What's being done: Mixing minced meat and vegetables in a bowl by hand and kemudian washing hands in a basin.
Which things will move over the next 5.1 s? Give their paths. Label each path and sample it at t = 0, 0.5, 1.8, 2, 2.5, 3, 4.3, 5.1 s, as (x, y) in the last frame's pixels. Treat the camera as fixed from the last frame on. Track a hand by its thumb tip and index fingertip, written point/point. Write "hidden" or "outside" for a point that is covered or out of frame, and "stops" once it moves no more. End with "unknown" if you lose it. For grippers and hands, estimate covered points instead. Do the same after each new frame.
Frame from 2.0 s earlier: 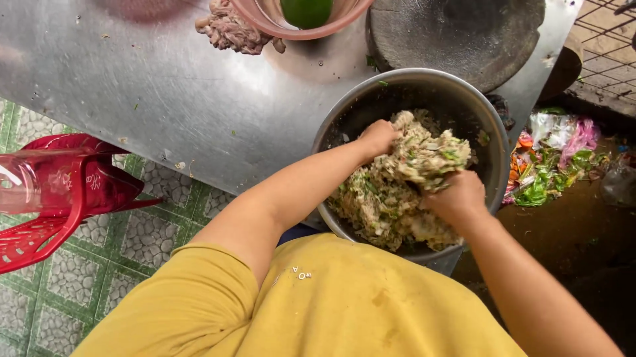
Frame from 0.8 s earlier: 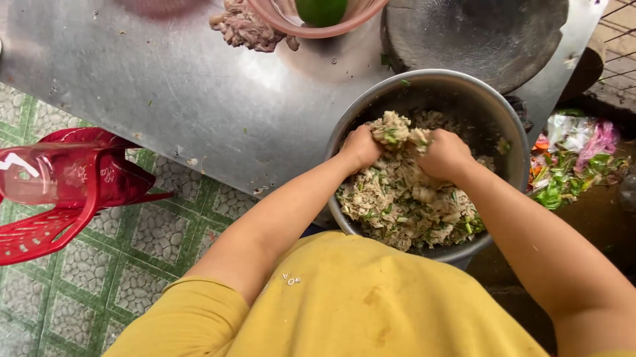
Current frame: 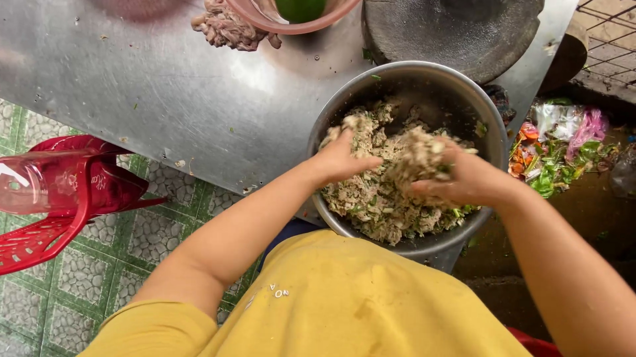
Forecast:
minced meat and vegetable mixture: (396, 178) (401, 172) (406, 157) (405, 167) (405, 140) (409, 138) (396, 131) (390, 138)
left hand: (383, 161)/(350, 125) (385, 158)/(380, 148) (381, 143)/(372, 154) (384, 154)/(382, 162) (393, 169)/(400, 145) (389, 145)/(385, 89) (387, 137)/(381, 134) (353, 139)/(350, 88)
right hand: (413, 186)/(414, 170) (399, 140)/(414, 140) (451, 164)/(456, 172) (439, 153)/(407, 159) (416, 169)/(411, 153) (382, 156)/(407, 133) (416, 134)/(409, 144) (429, 149)/(426, 138)

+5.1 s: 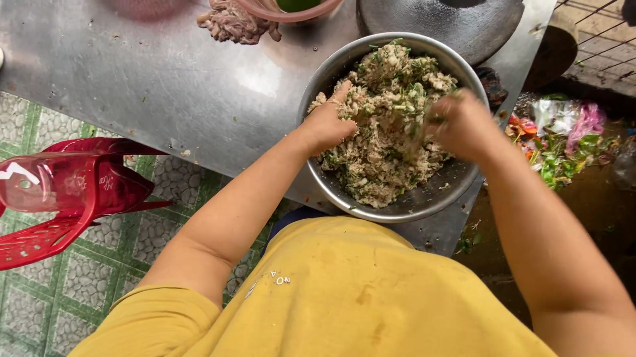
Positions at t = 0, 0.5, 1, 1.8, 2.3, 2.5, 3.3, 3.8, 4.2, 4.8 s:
minced meat and vegetable mixture: (386, 124) (389, 126) (381, 156) (375, 156) (393, 158) (392, 153) (388, 155) (388, 152) (382, 149) (393, 141)
left hand: (349, 127)/(345, 77) (356, 131)/(344, 97) (349, 117)/(328, 103) (346, 87)/(360, 93) (373, 157)/(388, 139) (372, 141)/(392, 146) (359, 185)/(348, 112) (355, 138)/(364, 96) (351, 133)/(352, 90) (375, 139)/(366, 151)
right hand: (424, 133)/(422, 123) (369, 187)/(358, 149) (355, 117)/(359, 83) (366, 85)/(376, 83) (409, 194)/(411, 174) (430, 163)/(432, 159) (418, 121)/(423, 112) (373, 166)/(381, 126) (395, 146)/(385, 127) (398, 149)/(435, 146)

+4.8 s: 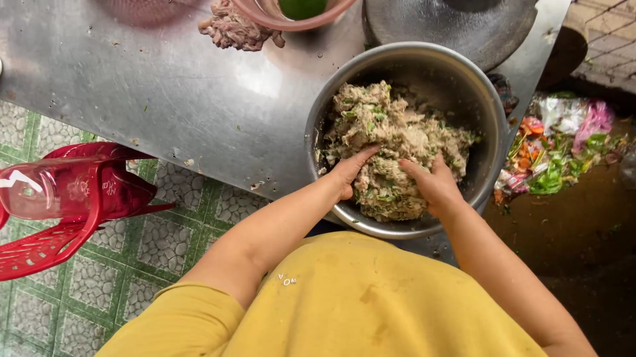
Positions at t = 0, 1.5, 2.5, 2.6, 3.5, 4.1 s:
minced meat and vegetable mixture: (396, 149) (400, 137) (394, 113) (390, 117) (392, 137) (392, 137)
left hand: (377, 148)/(368, 158) (374, 140)/(380, 154) (358, 104)/(367, 93) (356, 111)/(362, 103) (351, 158)/(377, 131) (369, 140)/(375, 97)
right hand: (400, 159)/(438, 154) (398, 159)/(383, 159) (393, 112)/(399, 84) (392, 109)/(397, 76) (404, 128)/(410, 128) (419, 139)/(419, 130)

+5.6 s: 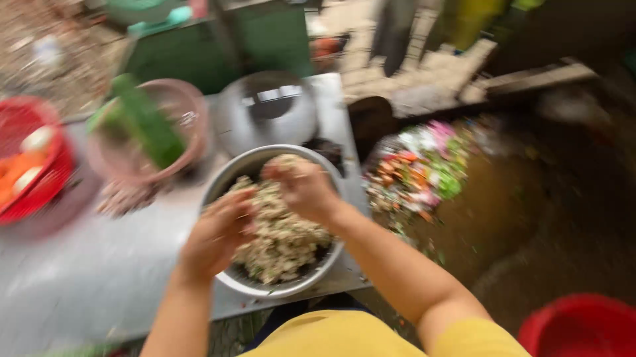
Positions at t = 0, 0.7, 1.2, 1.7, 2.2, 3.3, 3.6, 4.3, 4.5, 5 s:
clear plastic bottle-top funnel: hidden outside outside outside outside outside outside outside (561, 293) (365, 189)
left hand: (236, 204)/(252, 191) (290, 165)/(281, 174) (466, 235)/(466, 251) (430, 190)/(433, 195) (416, 175)/(425, 191) (519, 253)/(518, 262) (518, 265)/(516, 272) (524, 293)/(516, 300) (463, 266)/(459, 273) (323, 259)/(293, 270)
right hand: (280, 175)/(268, 172) (391, 226)/(391, 225) (452, 254)/(450, 233) (440, 234)/(435, 224) (540, 237)/(520, 227) outside outside outside (564, 312)/(563, 311) (380, 198)/(388, 194)

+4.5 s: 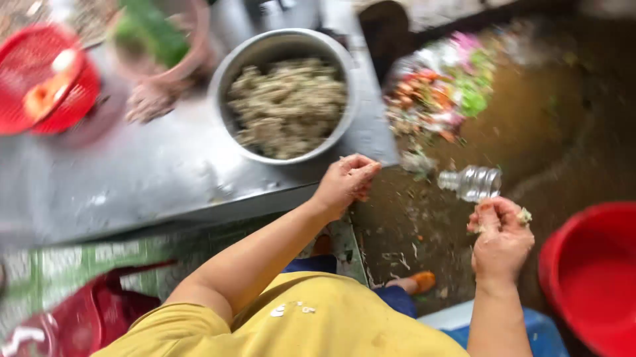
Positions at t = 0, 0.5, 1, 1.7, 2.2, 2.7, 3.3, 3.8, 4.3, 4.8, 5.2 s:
clear plastic bottle-top funnel: (471, 182) (269, 101) (229, 103) (229, 103) (229, 103) (229, 103) (229, 103) (229, 103) (229, 103) (243, 125) (236, 117)
pink intestine sausage casing: (151, 101) (151, 101) (151, 101) (151, 101) (152, 132) (43, 146) outside (30, 150) (42, 146) (55, 148) (48, 142)
left hand: (375, 167)/(373, 175) (244, 171)/(223, 183) (244, 133)/(265, 143) (215, 129)/(219, 129) (206, 119)/(214, 125) (191, 140)/(200, 141) (201, 148)/(205, 146) (204, 124)/(206, 122) (196, 125)/(187, 115) (195, 131)/(188, 121) (212, 122)/(206, 110)
right hand: (481, 203)/(481, 203) (284, 109)/(288, 103) (240, 137)/(217, 113) (235, 96)/(229, 95) (311, 119)/(315, 116) (204, 124)/(203, 115) (216, 138)/(210, 127) (225, 125)/(225, 113) (254, 56)/(258, 66) (247, 122)/(233, 98) (235, 112)/(230, 103)

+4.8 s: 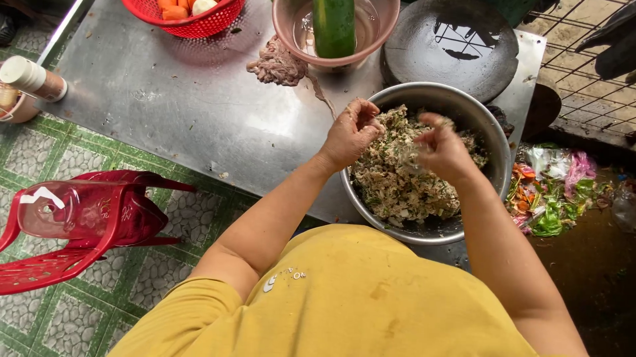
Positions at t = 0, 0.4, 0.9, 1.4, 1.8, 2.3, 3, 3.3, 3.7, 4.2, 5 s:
clear plastic bottle-top funnel: (412, 151) (451, 161) (459, 163) (455, 158) (443, 155) (446, 159) (457, 145) (461, 136) (416, 156) (409, 166) (409, 166)
pink intestine sausage casing: (285, 67) (297, 65) (314, 69) (307, 68) (312, 68) (312, 67) (289, 71) (290, 70) (279, 63) (279, 58) hidden
left hand: (376, 128)/(377, 114) (406, 136)/(411, 122) (427, 146)/(429, 130) (418, 145)/(414, 132) (421, 145)/(416, 129) (430, 147)/(420, 133) (371, 118)/(368, 109) (414, 127)/(426, 127) (287, 114)/(291, 72) (391, 101)/(392, 115) (475, 276)/(488, 281)
right hand: (418, 151)/(422, 119) (448, 152)/(451, 142) (449, 151)/(457, 142) (444, 147)/(456, 142) (434, 145)/(440, 139) (430, 153)/(432, 145) (441, 133)/(452, 130) (450, 129)/(456, 118) (422, 169)/(411, 149) (458, 130)/(459, 116) (508, 282)/(525, 286)

